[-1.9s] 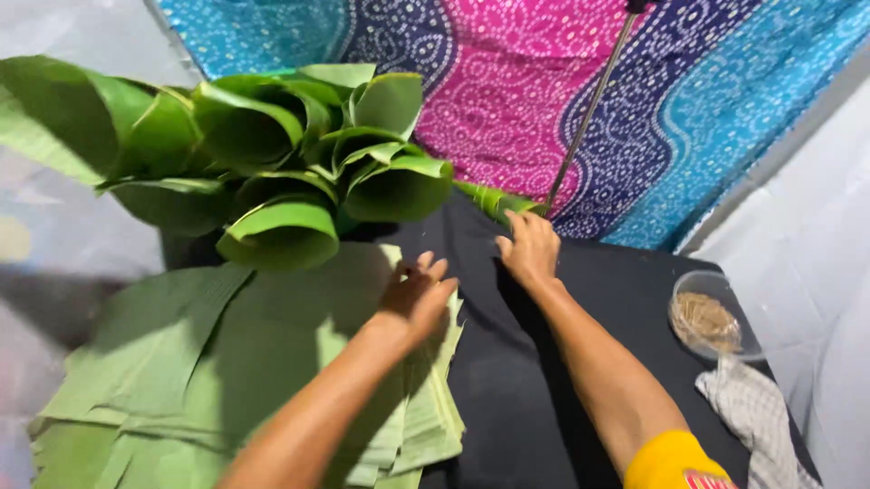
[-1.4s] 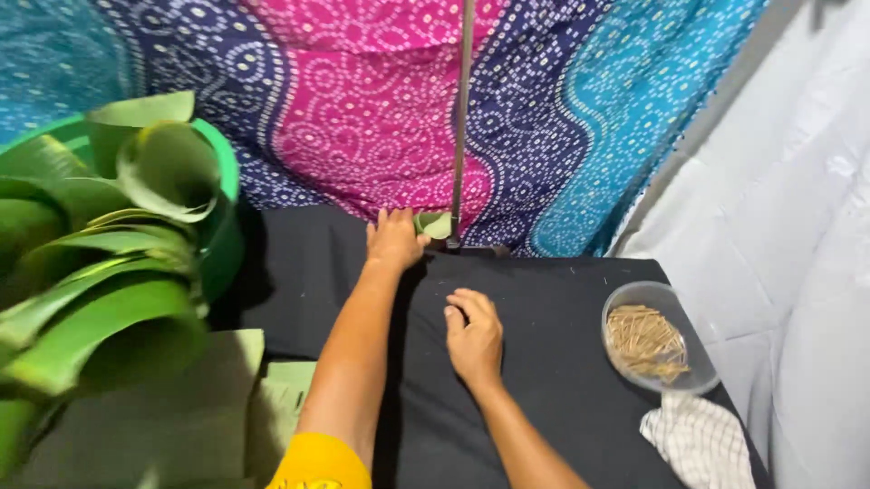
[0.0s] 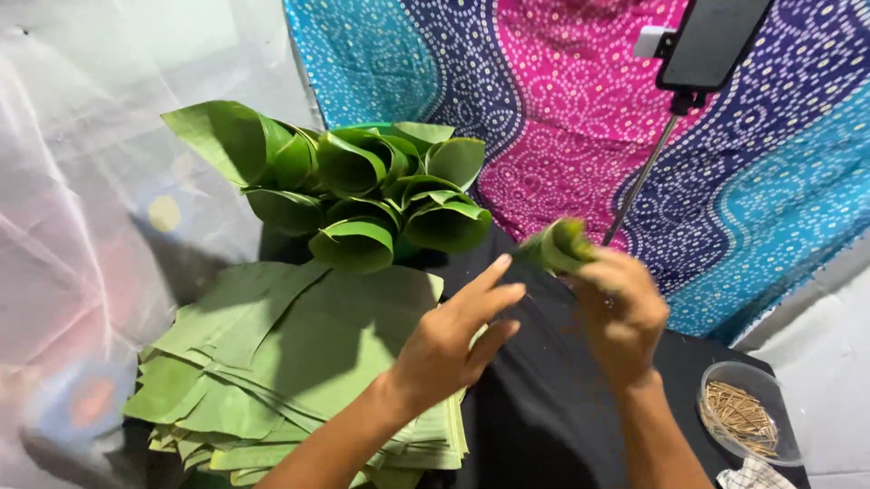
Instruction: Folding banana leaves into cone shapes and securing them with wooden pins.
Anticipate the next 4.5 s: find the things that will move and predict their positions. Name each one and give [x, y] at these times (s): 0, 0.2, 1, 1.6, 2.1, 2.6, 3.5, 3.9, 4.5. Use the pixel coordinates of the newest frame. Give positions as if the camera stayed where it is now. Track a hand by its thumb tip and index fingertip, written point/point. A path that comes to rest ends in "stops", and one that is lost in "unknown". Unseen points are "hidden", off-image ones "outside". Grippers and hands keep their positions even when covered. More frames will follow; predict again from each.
rolled banana leaf cone: [557, 247] [514, 139] [440, 164] stops
narrow torn banana leaf strip: [265, 310] [265, 310] [265, 310] [245, 308] [485, 409] [521, 416] [460, 348] [532, 271] [340, 423]
left hand: [511, 326]/[512, 292] [409, 365]/[406, 332] [379, 371]/[375, 359] [235, 343]/[236, 334] [434, 450]/[448, 429] [410, 440]/[412, 410] [406, 448]/[393, 400] [418, 460]/[404, 405] [346, 425]/[334, 370]
right hand: [573, 275]/[581, 262] [538, 168]/[544, 150] [513, 286]/[511, 266] [560, 438]/[556, 422] [488, 416]/[472, 409] [527, 404]/[524, 374] [495, 364]/[489, 343] [556, 272]/[557, 249] [361, 431]/[365, 436]

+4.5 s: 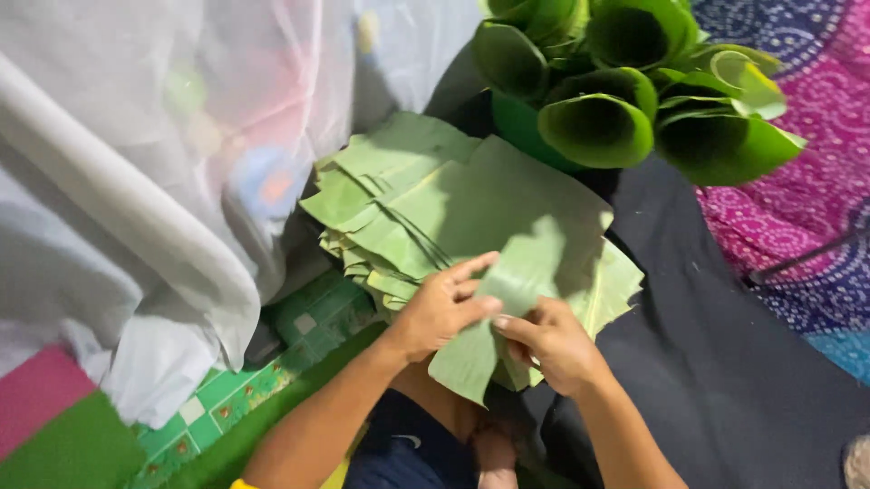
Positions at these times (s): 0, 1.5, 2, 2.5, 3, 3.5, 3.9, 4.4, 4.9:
narrow torn banana leaf strip: [503, 302] [311, 218] [336, 324] hidden hidden hidden hidden hidden hidden
rectangular banana leaf sheet: [523, 197] [525, 238] [544, 226] [510, 229] [512, 212] [498, 199] [499, 199] [528, 227] [724, 414]
left hand: [498, 305]/[497, 255] [296, 201]/[289, 174] [319, 306]/[321, 294] [440, 199]/[432, 172] [462, 196]/[428, 140] [425, 157]/[429, 145] [417, 163]/[423, 147] [440, 189]/[449, 169] [647, 328]/[655, 311]
right hand: [499, 318]/[497, 324] [596, 265]/[599, 255] [628, 263]/[621, 256] [594, 257]/[595, 248] [580, 271]/[586, 254] [571, 255]/[585, 238] [583, 256]/[583, 243] [623, 287]/[621, 277] [759, 485]/[764, 469]

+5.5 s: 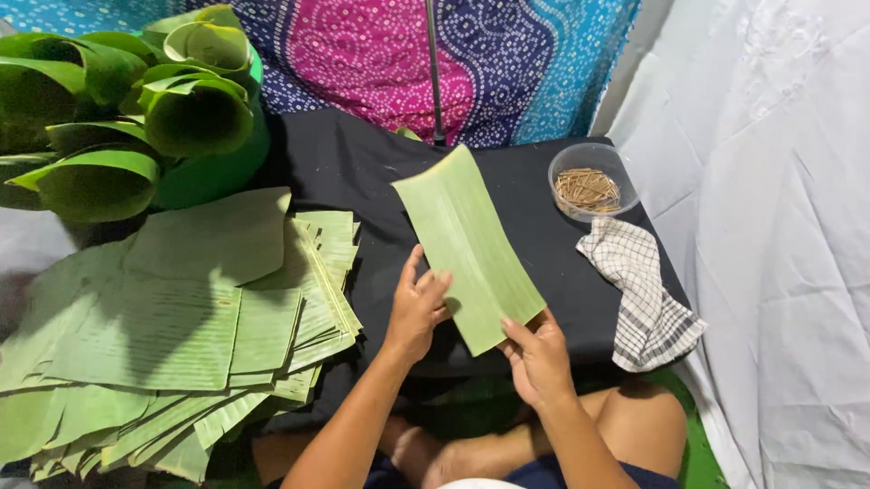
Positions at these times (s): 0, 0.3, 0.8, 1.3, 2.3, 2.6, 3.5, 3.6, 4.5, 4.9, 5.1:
rectangular banana leaf sheet: [466, 250] [476, 284] [509, 258] [478, 278] [479, 287] [480, 287] [480, 289] [480, 288] [467, 288] stops
white checkered cloth: [639, 292] [639, 292] [639, 292] [639, 292] [639, 292] [639, 292] [639, 292] [639, 292] [618, 274] [565, 252] [432, 269]
left hand: [446, 276]/[421, 249] [432, 308]/[428, 255] [423, 275]/[426, 248] [414, 282]/[389, 253] [477, 277]/[470, 256] [472, 271]/[471, 253] [477, 261]/[472, 249] [481, 262]/[471, 249] [407, 285]/[374, 253] [405, 286]/[374, 248] [388, 283]/[382, 254]
right hand: [502, 324]/[509, 297] [585, 284]/[521, 278] [592, 271]/[590, 253] [558, 274]/[552, 258] [546, 299]/[540, 270] [550, 307]/[530, 279] [551, 321]/[521, 300] [549, 322]/[520, 301] [622, 287]/[637, 263] [583, 273]/[593, 259] [439, 275]/[449, 260]

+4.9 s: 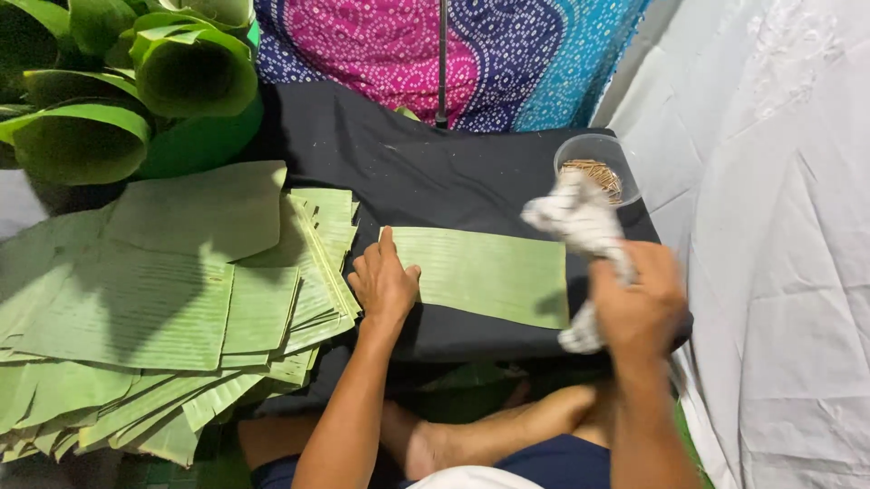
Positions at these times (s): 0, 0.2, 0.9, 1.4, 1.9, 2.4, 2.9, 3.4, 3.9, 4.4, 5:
rectangular banana leaf sheet: [476, 274] [476, 274] [476, 274] [492, 274] [493, 270] [498, 269] [500, 263] [502, 276] [495, 284] [495, 284] [511, 289]
white checkered cloth: [587, 238] [451, 250] [565, 274] [598, 280] [640, 265] [646, 261] [644, 263] [641, 262] [518, 263] [529, 270] [622, 271]
left hand: [414, 268]/[383, 228] [395, 264]/[391, 234] [406, 269]/[402, 237] [420, 291]/[430, 219] [451, 304]/[471, 229] [434, 305]/[476, 258] [440, 272]/[477, 244] [438, 242]/[459, 209] [451, 327]/[419, 284] [451, 340]/[418, 293] [443, 346]/[451, 318]
right hand: [604, 260]/[614, 246] [455, 257]/[466, 242] [545, 265]/[557, 234] [591, 267]/[598, 243] [661, 258]/[648, 248] [662, 256]/[651, 245] [658, 255]/[652, 243] [660, 255]/[650, 248] [523, 254]/[524, 235] [516, 271]/[511, 245] [601, 277]/[611, 243]

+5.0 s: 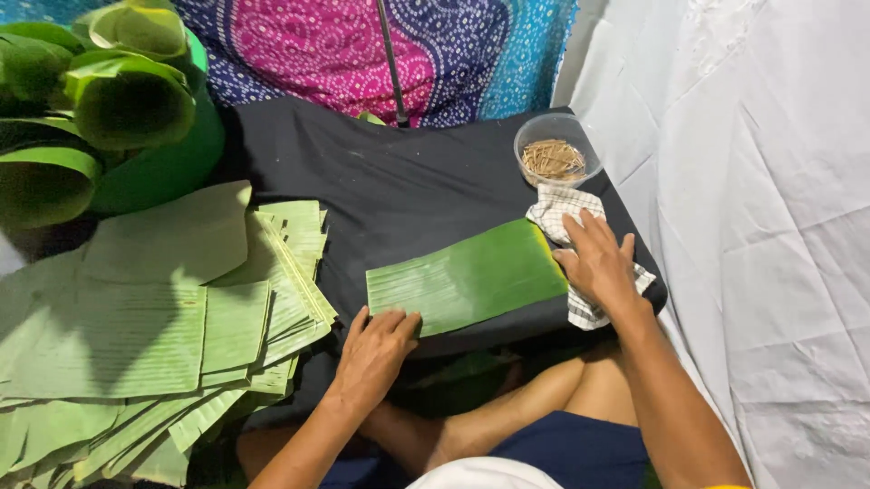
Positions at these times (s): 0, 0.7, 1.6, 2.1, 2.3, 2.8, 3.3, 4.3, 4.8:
rectangular banana leaf sheet: [468, 278] [454, 258] [423, 266] [432, 260] [437, 259] [439, 265] [453, 260] [463, 269] [470, 276]
left hand: [410, 342]/[414, 314] [409, 246]/[406, 231] [417, 235]/[420, 227] [432, 239]/[440, 217] [432, 241]/[442, 227] [430, 235]/[430, 231] [431, 235]/[446, 216] [424, 254]/[445, 232] [440, 278]/[443, 234]
right hand: [558, 256]/[564, 222] [513, 240]/[514, 222] [493, 287]/[463, 269] [496, 289]/[474, 274] [494, 285]/[477, 273] [523, 255]/[505, 241] [538, 236]/[543, 198] [496, 255]/[502, 240] [491, 259]/[493, 234]

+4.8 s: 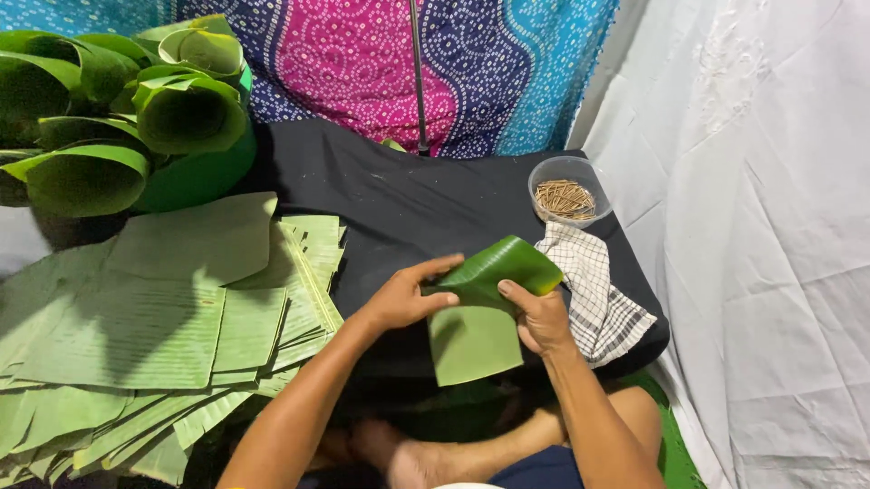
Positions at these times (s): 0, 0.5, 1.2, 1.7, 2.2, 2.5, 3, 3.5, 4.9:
rectangular banana leaf sheet: [483, 302] [487, 314] [450, 272] [439, 257] [470, 264] [445, 272] [439, 286] stops
left hand: [453, 300]/[459, 259] [467, 316]/[478, 295] [440, 275]/[423, 262] [452, 277]/[435, 260] [442, 275]/[434, 251] [440, 277]/[434, 261] [425, 273]/[408, 230] [428, 276]/[418, 227] [421, 284]/[401, 226]
right hand: [504, 286]/[507, 263] [498, 288]/[492, 271] [499, 329]/[478, 302] [468, 314]/[467, 270] [482, 312]/[487, 278] [473, 319]/[468, 277] [472, 319]/[455, 283] [469, 313]/[456, 274] [501, 292]/[489, 280]

